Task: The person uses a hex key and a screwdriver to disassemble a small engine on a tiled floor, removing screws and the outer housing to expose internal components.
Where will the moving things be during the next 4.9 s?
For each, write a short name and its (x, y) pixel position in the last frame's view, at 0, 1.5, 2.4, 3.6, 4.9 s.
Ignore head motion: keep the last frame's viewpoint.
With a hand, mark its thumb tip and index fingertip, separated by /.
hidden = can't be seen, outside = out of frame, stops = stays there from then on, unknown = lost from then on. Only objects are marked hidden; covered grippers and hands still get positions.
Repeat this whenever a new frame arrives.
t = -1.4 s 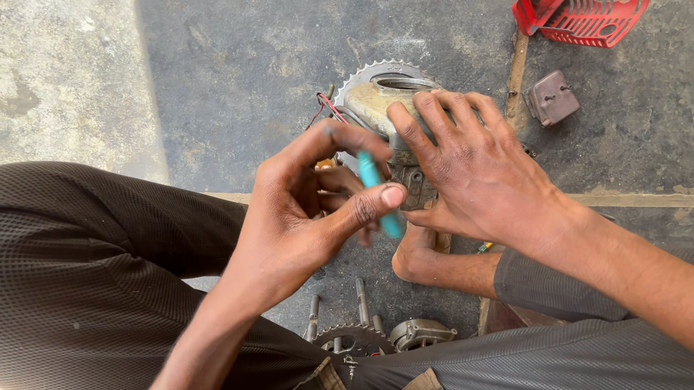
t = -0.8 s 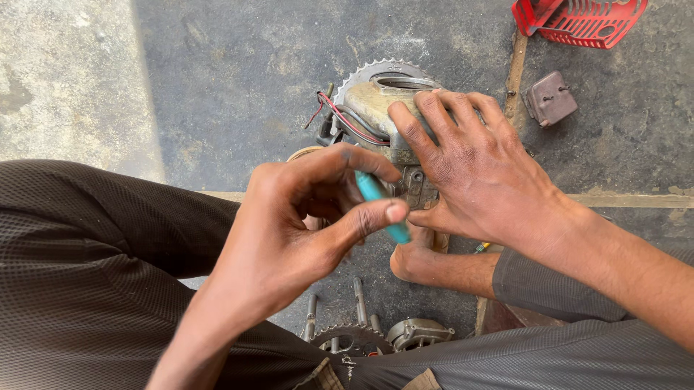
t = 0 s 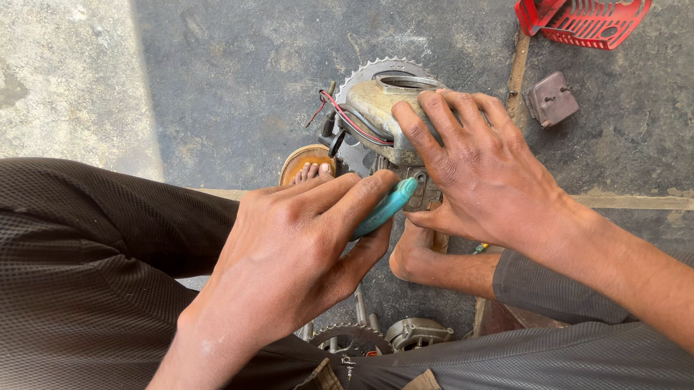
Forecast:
teal T-handle hex key: (385, 208) (380, 196) (348, 257) (366, 255) hidden
left hand: (383, 235)/(390, 175) (347, 227)/(368, 173) (352, 268)/(342, 239) (357, 270)/(356, 234) (411, 288)/(382, 235)

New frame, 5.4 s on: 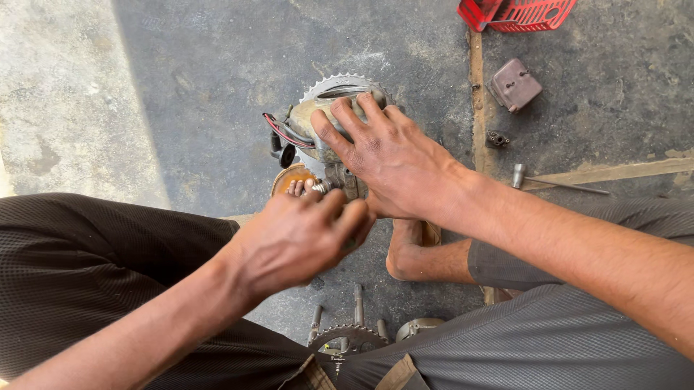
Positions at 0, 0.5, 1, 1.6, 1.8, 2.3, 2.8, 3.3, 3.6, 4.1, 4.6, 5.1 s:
teal T-handle hex key: hidden (297, 227) (295, 231) (341, 237) (348, 235) (347, 228) (350, 244) (358, 240) (360, 234) (353, 249) (357, 253) (359, 249)
left hand: (365, 236)/(349, 214) (266, 185)/(297, 214) (265, 194)/(301, 217) (350, 231)/(346, 209) (344, 239)/(350, 206) (337, 240)/(339, 200) (349, 247)/(341, 211) (350, 230)/(337, 215) (344, 241)/(345, 206) (347, 236)/(339, 210) (354, 229)/(343, 208) (350, 238)/(344, 204)
right hand: (357, 204)/(323, 109) (358, 211)/(325, 108) (356, 207)/(315, 107) (345, 215)/(308, 107) (364, 247)/(288, 145) (366, 275)/(335, 240) (375, 261)/(339, 253) (382, 267)/(353, 247) (375, 261)/(344, 247) (474, 297)/(479, 262) (355, 279)/(344, 241) (362, 259)/(361, 235)

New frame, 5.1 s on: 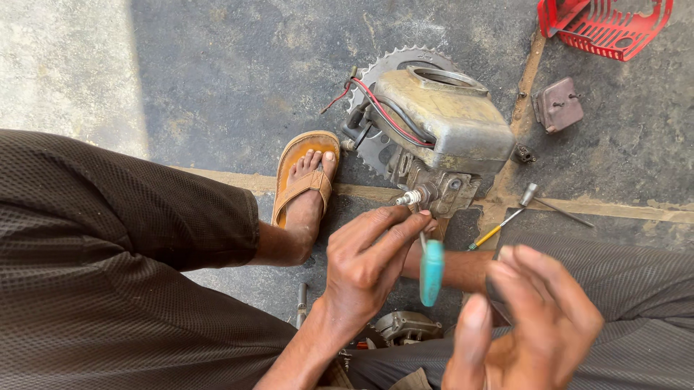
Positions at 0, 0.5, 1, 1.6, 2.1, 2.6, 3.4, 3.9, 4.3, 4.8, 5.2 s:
teal T-handle hex key: (430, 266) (440, 272) (428, 270) (425, 278) (429, 284) (425, 278) (411, 272) (409, 269) (443, 272) (437, 271) (420, 279)
left hand: (412, 247)/(426, 212) (419, 250)/(432, 211) (421, 239)/(419, 214) (416, 246)/(422, 214) (421, 241)/(424, 217) (421, 237)/(425, 216) (425, 239)/(435, 216) (432, 234)/(426, 218) (404, 248)/(440, 216) (420, 250)/(433, 219) (423, 249)/(435, 226)
right hand: (458, 289)/(478, 267) (451, 278)/(434, 270) (442, 290)/(441, 271) (424, 305)/(433, 285) (434, 299)/(444, 279) (422, 302)/(448, 280) (482, 292)/(511, 272) (493, 297)/(518, 279) (484, 291)/(511, 269) (441, 297)/(463, 277) (497, 313)/(519, 300)

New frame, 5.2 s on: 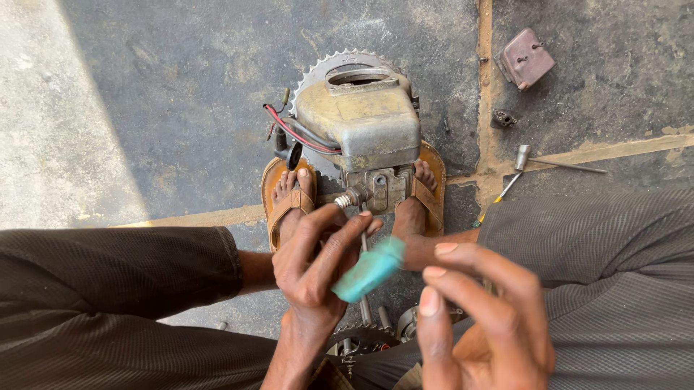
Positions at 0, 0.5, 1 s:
right hand: (425, 285)/(436, 268) (365, 297)/(409, 255) (411, 277)/(429, 246)

